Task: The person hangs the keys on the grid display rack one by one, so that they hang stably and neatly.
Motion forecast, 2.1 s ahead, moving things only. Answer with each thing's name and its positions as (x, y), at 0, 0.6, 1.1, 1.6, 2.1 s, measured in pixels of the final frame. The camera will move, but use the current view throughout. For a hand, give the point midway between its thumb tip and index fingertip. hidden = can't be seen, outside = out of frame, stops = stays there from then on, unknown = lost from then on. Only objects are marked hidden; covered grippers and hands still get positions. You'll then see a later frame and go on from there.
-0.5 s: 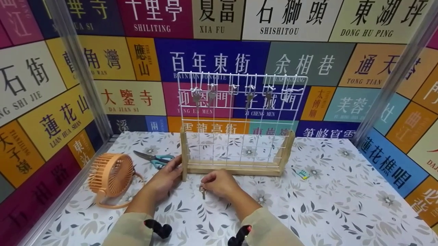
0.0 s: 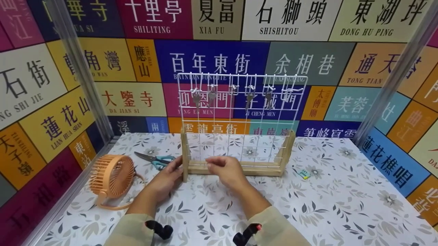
small metal key on a ring: (207, 166) (258, 137) (303, 107) (301, 102) (302, 103)
right hand: (212, 161) (264, 128) (311, 92) (309, 85) (308, 90)

